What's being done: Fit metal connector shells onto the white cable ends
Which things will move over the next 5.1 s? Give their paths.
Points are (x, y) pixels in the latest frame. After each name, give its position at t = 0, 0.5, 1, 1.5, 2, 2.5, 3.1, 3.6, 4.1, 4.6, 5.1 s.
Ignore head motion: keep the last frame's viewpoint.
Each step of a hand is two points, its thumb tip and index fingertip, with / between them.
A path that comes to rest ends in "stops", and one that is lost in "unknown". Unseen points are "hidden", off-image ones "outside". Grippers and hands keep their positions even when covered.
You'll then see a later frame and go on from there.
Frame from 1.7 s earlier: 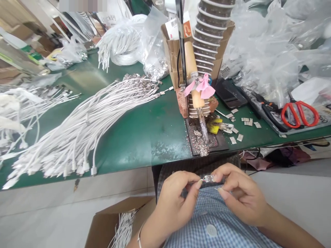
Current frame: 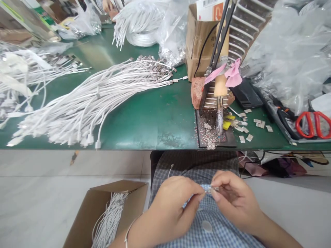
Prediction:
white cable with metal connector: (204, 192) (205, 190) (206, 188) (207, 187) (203, 188) (201, 189) (202, 190) (201, 188) (200, 188) (202, 184) (148, 191)
left hand: (198, 195)/(203, 199) (200, 193)/(205, 198) (200, 189)/(207, 195) (202, 188)/(207, 192) (209, 194)/(207, 196) (208, 196)/(205, 195) (206, 197)/(204, 197) (206, 197)/(204, 197) (199, 198)/(201, 198) (205, 193)/(207, 192) (142, 195)/(148, 197)
right hand: (214, 191)/(213, 191) (216, 186)/(215, 189) (223, 186)/(220, 189) (224, 188)/(221, 190) (223, 191)/(221, 191) (219, 193)/(219, 193) (221, 195)/(218, 196) (221, 195)/(217, 196) (217, 199)/(212, 199) (226, 184)/(225, 187) (207, 193)/(205, 192)

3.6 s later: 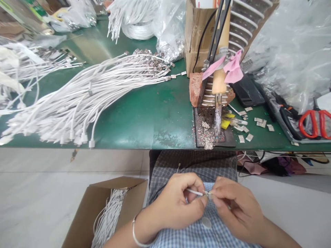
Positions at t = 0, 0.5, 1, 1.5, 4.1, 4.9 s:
white cable with metal connector: (195, 192) (195, 192) (197, 189) (152, 190) (109, 97) (109, 97)
left hand: (201, 199)/(200, 200) (195, 201)/(196, 201) (200, 196)/(203, 195) (135, 198)/(142, 200) unknown
right hand: (217, 199)/(212, 201) (212, 202)/(207, 204) (223, 187)/(222, 191) (203, 195)/(201, 193) unknown

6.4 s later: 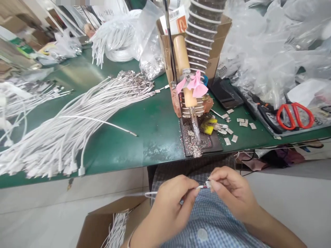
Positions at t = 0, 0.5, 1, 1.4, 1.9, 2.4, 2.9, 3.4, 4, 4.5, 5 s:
white cable with metal connector: (197, 187) (199, 185) (198, 188) (196, 187) (193, 175) (191, 162) (191, 158) stops
short thin metal wire: (214, 182) (206, 176) (209, 173) (210, 171) (213, 169) (206, 162) (206, 156) stops
left hand: (194, 190)/(199, 192) (196, 187)/(200, 190) (197, 189)/(201, 193) (195, 190)/(200, 193) (193, 178)/(196, 180) (193, 164)/(196, 165) (193, 159)/(196, 160) stops
right hand: (214, 182)/(212, 185) (212, 180)/(212, 186) (209, 182)/(209, 188) (208, 184)/(206, 188) (218, 173)/(217, 175) (212, 168)/(210, 169) (212, 161)/(209, 163) stops

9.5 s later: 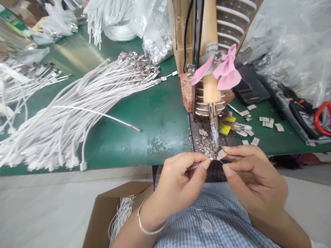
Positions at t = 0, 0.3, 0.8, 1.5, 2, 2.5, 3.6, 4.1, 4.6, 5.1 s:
white cable with metal connector: (203, 163) (203, 163) (203, 164) (203, 166) (203, 164) (203, 165) (194, 185) (183, 184) stops
red-handled scissors: (325, 117) (325, 117) (325, 117) (325, 117) (325, 117) (325, 117) (325, 117) (306, 159) (284, 209) (213, 205)
left hand: (207, 164)/(210, 166) (207, 164)/(210, 167) (207, 164)/(211, 167) (206, 166)/(210, 170) (208, 165)/(211, 167) (207, 167)/(209, 169) (203, 184)/(204, 189) (186, 183)/(187, 181) (185, 177)/(185, 176) (188, 177)/(187, 172)
right hand: (226, 168)/(226, 172) (226, 169)/(226, 172) (225, 166)/(224, 169) (223, 168)/(223, 171) (224, 166)/(223, 169) (222, 168)/(222, 171) (235, 180)/(235, 187) unknown

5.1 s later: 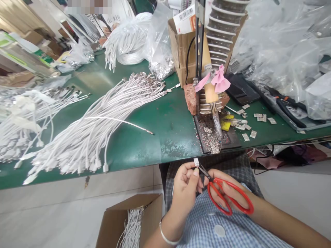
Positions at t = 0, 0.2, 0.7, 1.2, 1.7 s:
right hand: (222, 183)/(208, 188) (220, 181)/(206, 186) (218, 177)/(206, 187) stops

